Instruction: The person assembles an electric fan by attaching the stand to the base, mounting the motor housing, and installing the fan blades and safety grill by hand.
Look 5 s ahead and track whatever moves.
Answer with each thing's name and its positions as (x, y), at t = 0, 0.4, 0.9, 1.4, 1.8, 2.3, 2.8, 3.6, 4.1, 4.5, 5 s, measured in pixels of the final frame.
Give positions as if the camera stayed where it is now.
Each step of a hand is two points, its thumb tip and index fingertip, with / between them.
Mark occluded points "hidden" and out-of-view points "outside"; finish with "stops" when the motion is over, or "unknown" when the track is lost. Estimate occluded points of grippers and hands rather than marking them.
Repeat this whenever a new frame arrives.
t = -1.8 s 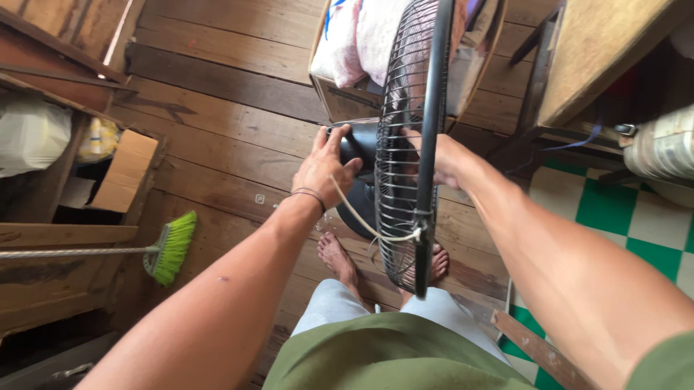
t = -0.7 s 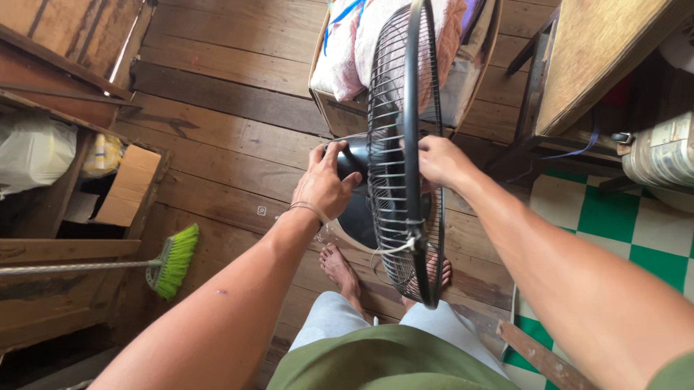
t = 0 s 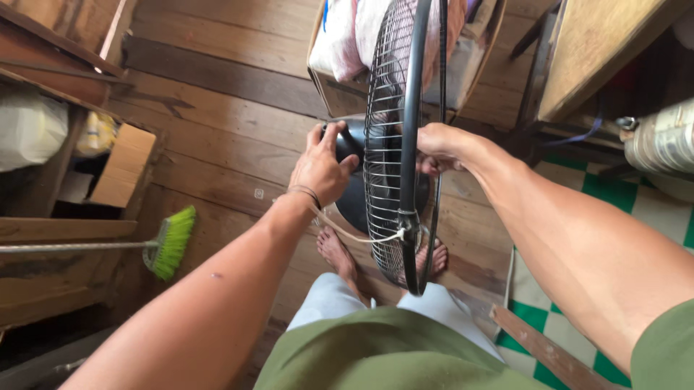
black stand fan with rear wire grill: (388, 149) (386, 146) (393, 143) (392, 147) (387, 147) (381, 146) (387, 146) (399, 150) stops
right hand: (402, 132)/(407, 161) (391, 149)/(393, 142) (402, 125)/(405, 154) (396, 145)/(396, 132) (396, 142)/(398, 143) (393, 134)/(395, 156) (399, 146)/(402, 150) (390, 136)/(393, 147) (403, 148)/(413, 155) (415, 126)/(422, 138) (389, 136)/(395, 144)

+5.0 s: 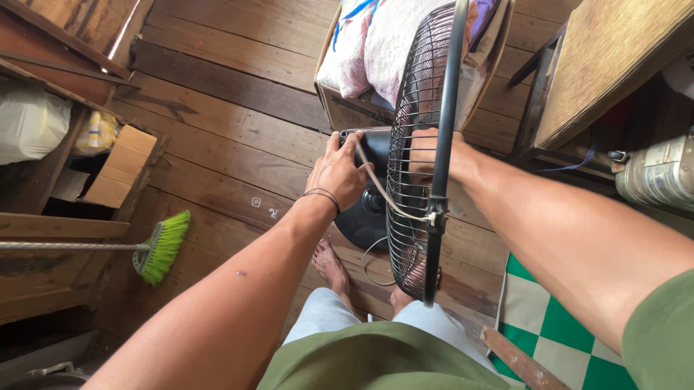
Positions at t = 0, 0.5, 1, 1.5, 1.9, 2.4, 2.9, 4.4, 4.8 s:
black stand fan with rear wire grill: (410, 157) (411, 161) (414, 165) (411, 165) (349, 193) stops
left hand: (369, 169)/(359, 130) (371, 172)/(362, 132) (367, 172)/(360, 132) (370, 164)/(362, 117) outside/(411, 7) outside outside outside outside
right hand: (401, 146)/(406, 155) (425, 170)/(425, 177) (440, 160)/(438, 182) (464, 194)/(471, 185) (607, 283)/(600, 280) outside outside outside outside

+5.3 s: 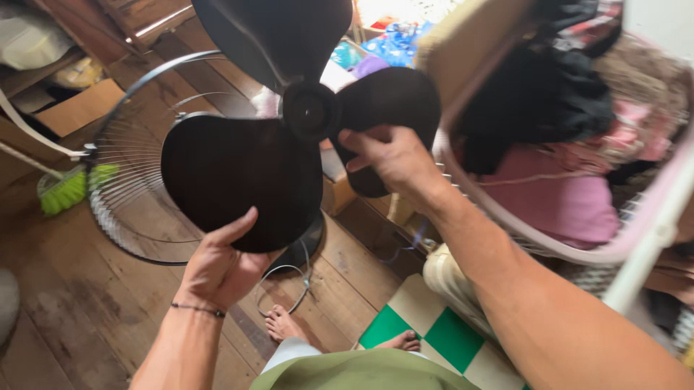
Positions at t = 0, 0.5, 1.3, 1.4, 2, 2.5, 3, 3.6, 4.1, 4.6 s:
black stand fan with rear wire grill: (152, 157) (152, 157) (152, 157) (152, 157) (152, 157) (152, 157) (152, 157) (152, 157) (164, 160) (169, 155)
black three-blade fan propeller: (310, 112) (186, 210) (180, 200) (181, 196) (208, 187) (213, 187) (197, 185) (190, 186) (194, 179) (197, 174)
small black blade cap nut: (382, 202) (231, 241) (220, 226) (222, 223) (229, 215) (234, 213) (217, 215) (210, 217) (213, 207) (217, 201)
left hand: (251, 209)/(267, 190) (125, 268)/(137, 264) (123, 256)/(131, 255) (121, 253)/(130, 252) (120, 276)/(142, 260) (148, 210)/(170, 214) (152, 285)/(162, 294) (96, 159)/(116, 162) (133, 147)/(151, 140) (134, 144)/(158, 144)
right hand: (349, 132)/(350, 139) (218, 206)/(221, 221) (213, 188)/(200, 215) (214, 186)/(206, 214) (219, 176)/(217, 202) (227, 170)/(219, 198) (211, 176)/(203, 197) (205, 176)/(196, 198) (206, 170)/(199, 190) (209, 164)/(205, 186)

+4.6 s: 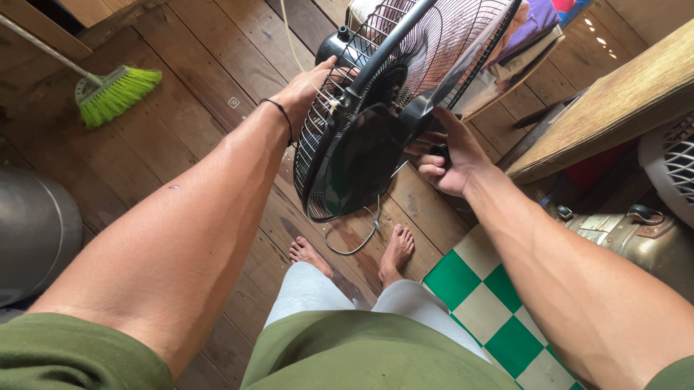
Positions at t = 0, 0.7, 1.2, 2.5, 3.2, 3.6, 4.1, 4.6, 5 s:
black stand fan with rear wire grill: (377, 87) (378, 89) (363, 92) (376, 103) stops
black three-blade fan propeller: (412, 117) (406, 114) (410, 113) (398, 118) (401, 140) (397, 132) (396, 133) (397, 134) (392, 130)
small black blade cap nut: (440, 155) (435, 149) (432, 149) hidden hidden hidden hidden hidden (422, 132)
left hand: (353, 68)/(351, 67) (345, 71)/(355, 84) (344, 73)/(345, 69) (384, 137)/(382, 120) (386, 170)/(387, 159) (370, 144)/(369, 143) (383, 152)/(384, 144) (381, 158)/(384, 135) (365, 137)/(368, 120)
right hand: (438, 105)/(419, 134) (424, 104)/(412, 127) (427, 102)/(417, 127) (406, 127)/(410, 133) (426, 141)/(426, 126) (422, 136)/(425, 120) (421, 120)/(432, 119) (423, 121)/(434, 120) (406, 151)/(421, 122)

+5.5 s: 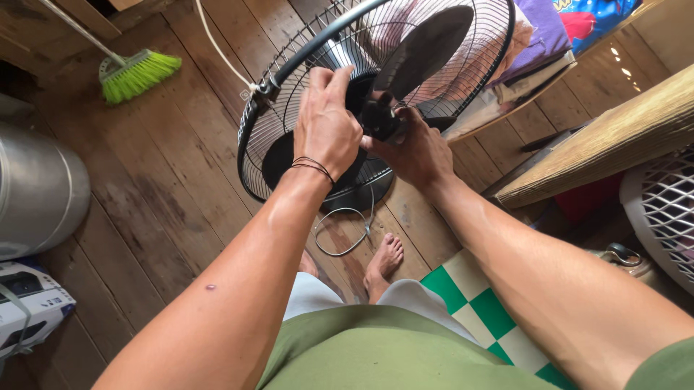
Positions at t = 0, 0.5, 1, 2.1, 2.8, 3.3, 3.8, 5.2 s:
black stand fan with rear wire grill: (360, 87) (360, 87) (367, 91) (367, 89) (386, 77) stops
black three-blade fan propeller: (377, 115) (378, 120) (388, 120) (394, 118) (382, 114) (397, 112) stops
left hand: (344, 111)/(346, 70) outside (343, 71)/(334, 35) (350, 72)/(334, 35) outside (387, 122)/(393, 99) (390, 110)/(390, 109) (388, 114)/(385, 119)
right hand: (362, 147)/(396, 118) (367, 143)/(397, 113) (377, 137)/(395, 117) (383, 130)/(392, 128) (416, 146)/(407, 159) (391, 133)/(401, 129) (396, 129)/(401, 120) (395, 124)/(391, 135)

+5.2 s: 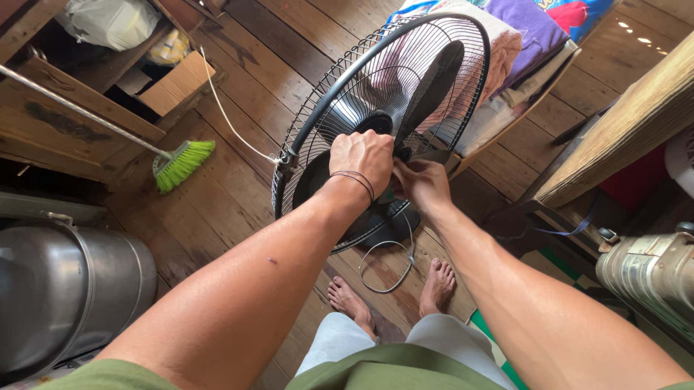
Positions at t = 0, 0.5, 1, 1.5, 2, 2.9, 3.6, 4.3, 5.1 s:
right hand: (394, 159)/(395, 169) (407, 158)/(399, 168) (405, 157)/(395, 176) (402, 160)/(396, 164) (409, 154)/(395, 166) (400, 165)/(393, 169) (406, 155)/(393, 176) (401, 169)/(396, 173) (407, 151)/(394, 179)

